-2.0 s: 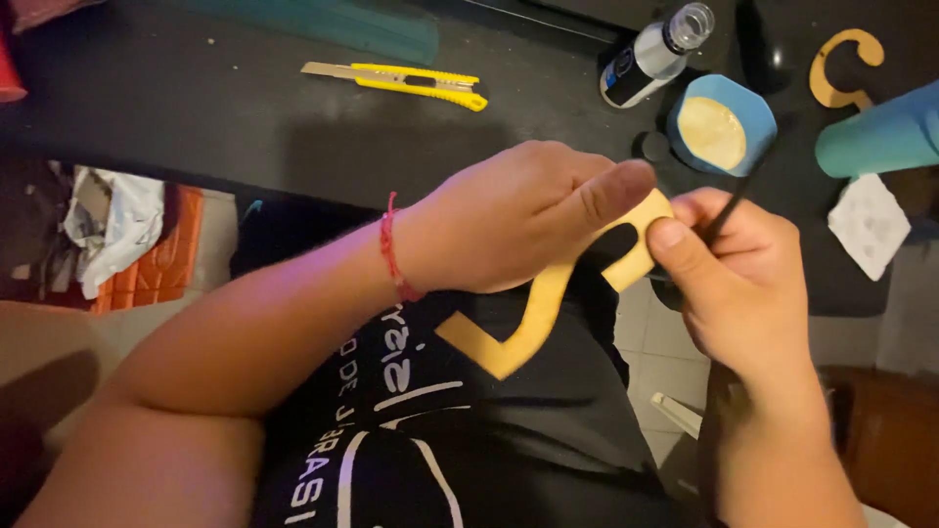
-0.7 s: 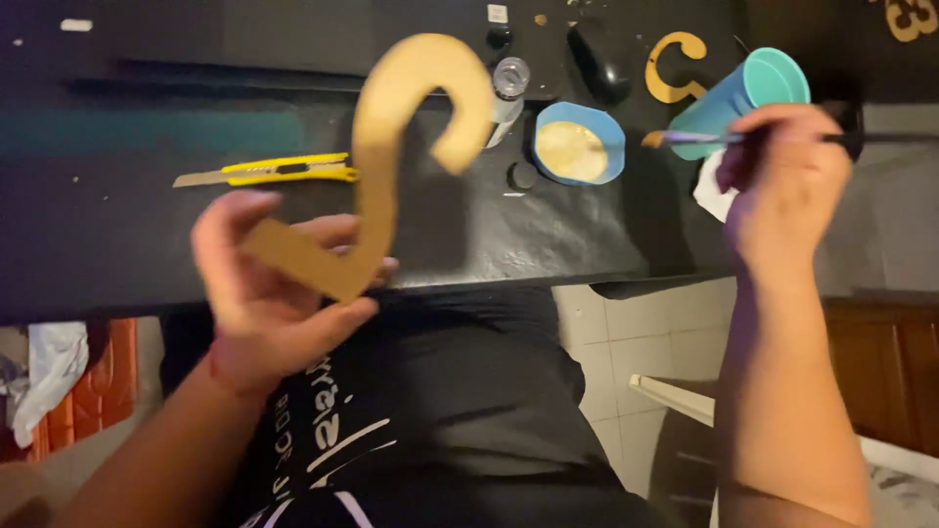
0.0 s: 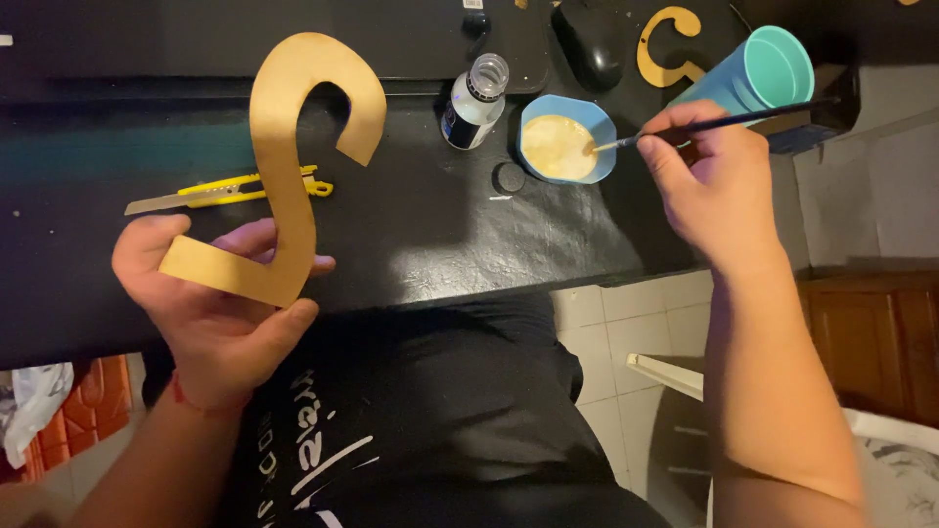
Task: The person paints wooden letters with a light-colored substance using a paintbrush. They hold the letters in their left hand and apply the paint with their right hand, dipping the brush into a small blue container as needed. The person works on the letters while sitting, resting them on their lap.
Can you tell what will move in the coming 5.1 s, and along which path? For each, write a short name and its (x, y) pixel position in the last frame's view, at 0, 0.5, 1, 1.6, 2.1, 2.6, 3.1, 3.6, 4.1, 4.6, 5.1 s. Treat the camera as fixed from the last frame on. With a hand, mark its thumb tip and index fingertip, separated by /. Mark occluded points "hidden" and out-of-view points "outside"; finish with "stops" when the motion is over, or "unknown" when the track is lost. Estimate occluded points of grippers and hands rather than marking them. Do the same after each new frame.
large wooden number 2 cutout: (280, 173) (297, 176) (315, 181) (340, 206) (284, 245) (276, 251) (298, 263) (297, 261) (303, 260) (305, 251) (304, 250)
black-handled paintbrush: (701, 126) (702, 137) (701, 121) (727, 143) (587, 212) (595, 253) (587, 274) (594, 275) (613, 264) (587, 346) (549, 364)
left hand: (313, 309)/(194, 248) (320, 320)/(206, 249) (329, 320)/(214, 240) (322, 339)/(249, 231) (238, 358)/(200, 236) (219, 365)/(198, 238) (227, 362)/(211, 236) (222, 366)/(205, 243) (220, 370)/(205, 243) (244, 365)/(199, 255) (252, 369)/(201, 262)
right hand: (650, 142)/(649, 135) (644, 148)/(645, 150) (641, 136)/(647, 140) (710, 143)/(710, 138) (541, 208)/(554, 188) (535, 244)/(540, 233) (527, 273)/(528, 263) (541, 270)/(544, 257) (556, 253)/(555, 242) (561, 333)/(557, 314) (531, 345)/(532, 328)

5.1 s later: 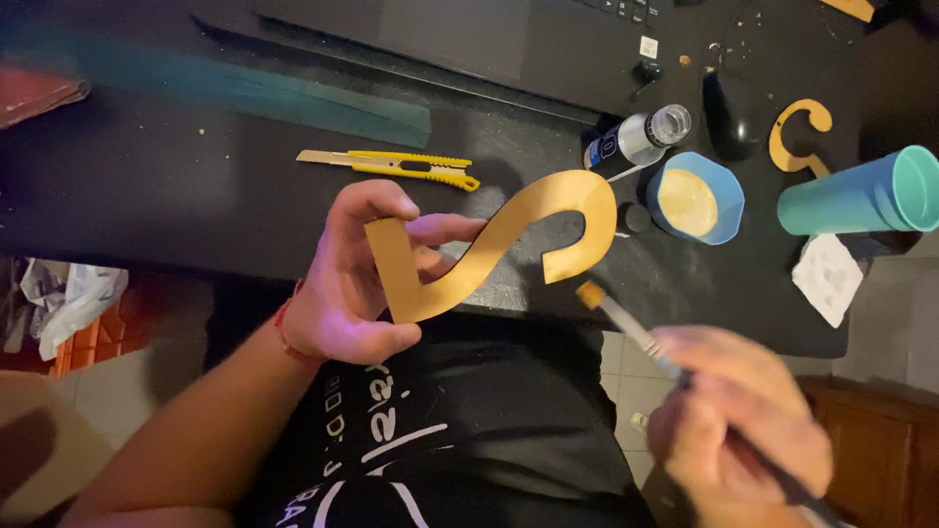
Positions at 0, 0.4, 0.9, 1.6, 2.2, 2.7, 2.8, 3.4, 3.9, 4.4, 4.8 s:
large wooden number 2 cutout: (496, 241) (500, 240) (497, 237) (502, 245) (494, 249) (520, 284) (507, 295) (497, 276) (494, 282) stops
black-handled paintbrush: (712, 411) (683, 401) (700, 400) (647, 409) (707, 408) (777, 344) (759, 339) (679, 310) (690, 279) (660, 308) (665, 302)
left hand: (416, 337)/(403, 227) (421, 335)/(410, 229) (418, 335)/(405, 225) (426, 341)/(410, 239) (408, 344)/(402, 234) (437, 348)/(466, 238) (446, 345)/(485, 247) (430, 312)/(453, 215) (423, 312)/(452, 235) stops
right hand: (691, 387)/(700, 372) (641, 364)/(640, 356) (667, 365)/(676, 367) (599, 356)/(610, 351) (664, 376)/(671, 367) (768, 351)/(790, 335) (739, 339)/(760, 331) (636, 312)/(642, 314) (639, 268)/(643, 274) (614, 293)/(618, 302) (603, 292)/(605, 305)

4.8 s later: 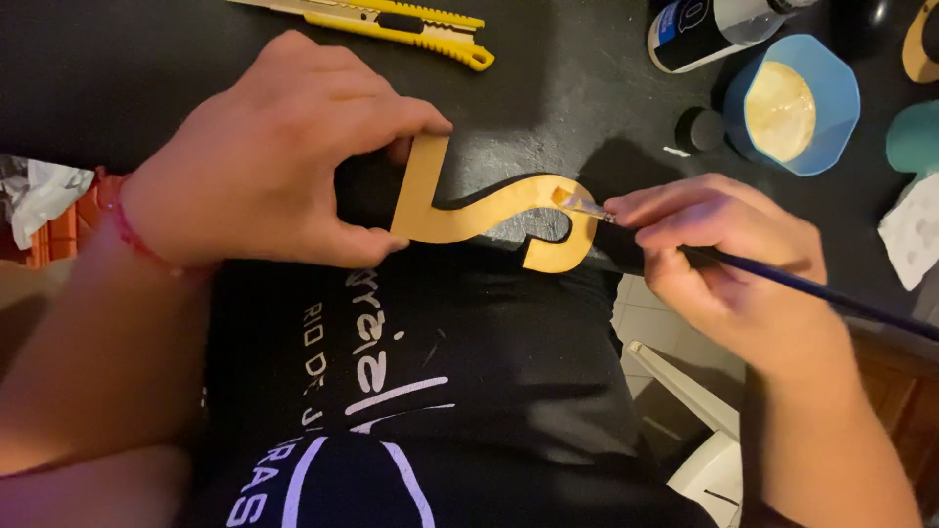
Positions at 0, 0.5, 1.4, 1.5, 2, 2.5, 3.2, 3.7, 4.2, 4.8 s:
black-handled paintbrush: (734, 261) (754, 217) (747, 207) (759, 212) (739, 154) (721, 198) (736, 194) (744, 201) (717, 240) (717, 201)
right hand: (645, 237)/(645, 255) (679, 241)/(678, 244) (665, 209)/(678, 227) (672, 225)/(689, 226) (642, 175)/(647, 201) (638, 209)/(653, 216) (651, 205)/(661, 213) (673, 208)/(690, 221) (633, 236)/(641, 246) (595, 211)/(597, 222)

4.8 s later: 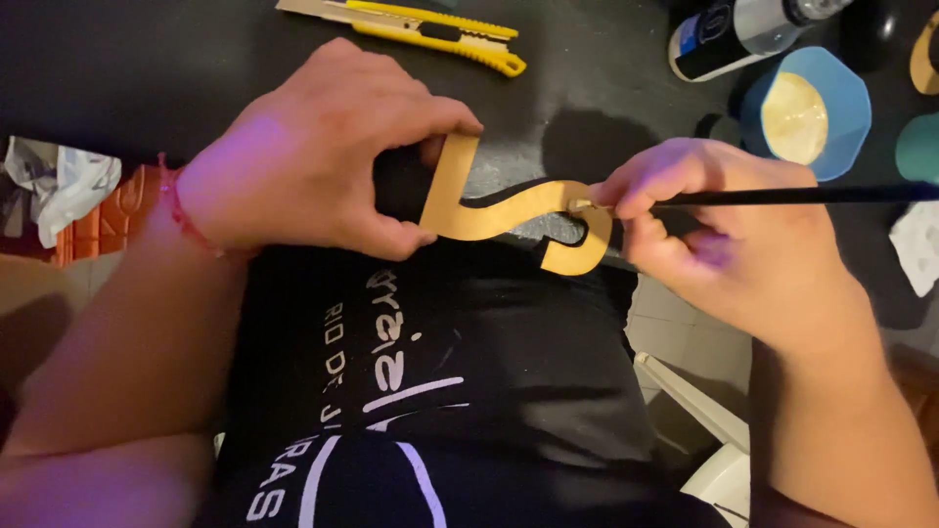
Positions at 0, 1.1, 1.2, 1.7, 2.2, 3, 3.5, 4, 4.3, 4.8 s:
large wooden number 2 cutout: (516, 208) (536, 197) (536, 197) (530, 191) (535, 190) (539, 192) stops
black-handled paintbrush: (748, 197) (752, 353) (745, 365) (656, 341) (758, 318) (752, 329) (758, 312) (814, 311) (791, 309) (787, 335)
left hand: (421, 232)/(470, 142) (426, 211)/(486, 126) (429, 211)/(487, 126) (425, 225)/(480, 127) (424, 221)/(479, 125) (428, 217)/(481, 121) (423, 215)/(482, 121) (430, 214)/(487, 122) (429, 215)/(486, 121) (437, 217)/(486, 119)
right hand: (628, 207)/(631, 216) (711, 310)/(725, 321) (699, 315)/(710, 323) (585, 272)/(586, 272) (698, 252)/(708, 266) (690, 252)/(695, 270) (681, 246)/(692, 248) (759, 273)/(778, 274) (701, 257)/(717, 270) (734, 300)/(734, 294)

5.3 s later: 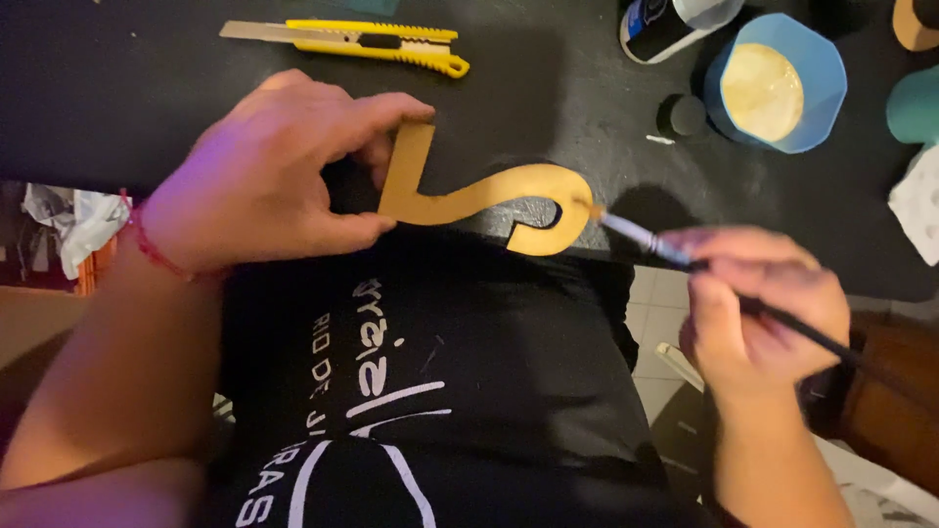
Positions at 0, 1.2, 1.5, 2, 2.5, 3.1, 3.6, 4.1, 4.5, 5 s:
large wooden number 2 cutout: (487, 192) (489, 191) (486, 194) (481, 192) (476, 194) (476, 192) (477, 193) (478, 195) (481, 195) (532, 224)
black-handled paintbrush: (748, 304) (685, 361) (662, 374) (658, 344) (674, 332) (671, 337) (666, 335) (706, 322) (709, 325) outside
left hand: (392, 226)/(428, 119) (385, 224)/(426, 123) (386, 224)/(428, 121) (386, 220)/(427, 121) (375, 221)/(422, 126) (379, 217)/(423, 122) (388, 223)/(422, 127) (379, 223)/(423, 130) (378, 223)/(423, 127) (394, 284)/(416, 137)
right hand: (699, 270)/(706, 269) (616, 321)/(630, 317) (591, 324)/(610, 326) (586, 313)/(599, 301) (610, 296)/(628, 299) (591, 296)/(603, 311) (578, 294)/(606, 305) (613, 286)/(643, 300) (612, 278)/(637, 292) outside

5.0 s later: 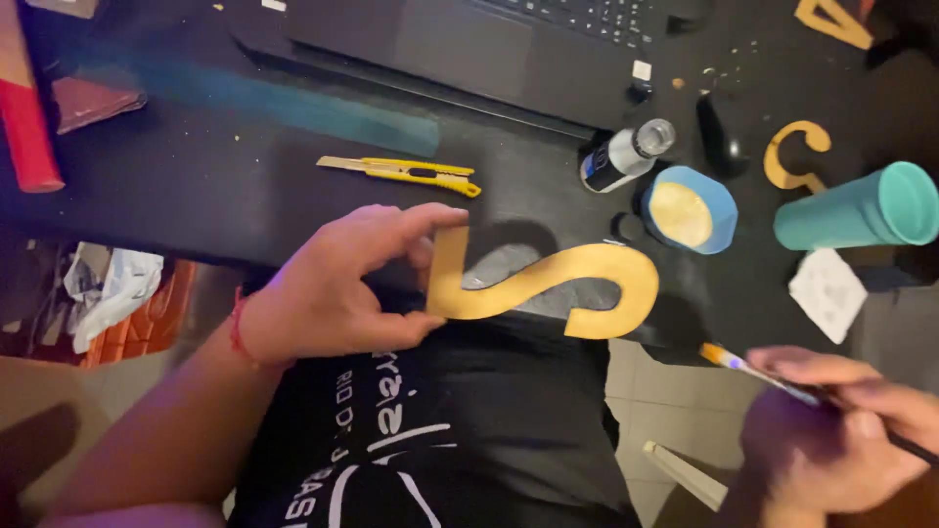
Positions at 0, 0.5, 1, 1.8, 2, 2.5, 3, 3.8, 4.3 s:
large wooden number 2 cutout: (533, 280) (702, 304) (718, 291) (524, 192) (519, 193) (529, 209) (541, 226) (554, 245) (551, 245)
black-handled paintbrush: (825, 406) (910, 429) outside (830, 238) (835, 246) (824, 243) (851, 260) (703, 319) (620, 362)
left hand: (436, 323)/(463, 224) (569, 361)/(613, 240) (599, 374)/(611, 244) (476, 279)/(428, 171) (469, 282)/(422, 171) (468, 300)/(443, 191) (480, 304)/(462, 192) (496, 302)/(510, 213) (495, 301)/(513, 210)
right hand: (854, 408)/(854, 395) (820, 390)/(832, 380) outside (777, 235)/(769, 234) (768, 233)/(776, 238) (830, 226)/(826, 245) (810, 235)/(815, 246) (691, 306)/(710, 317) (580, 322)/(597, 342)

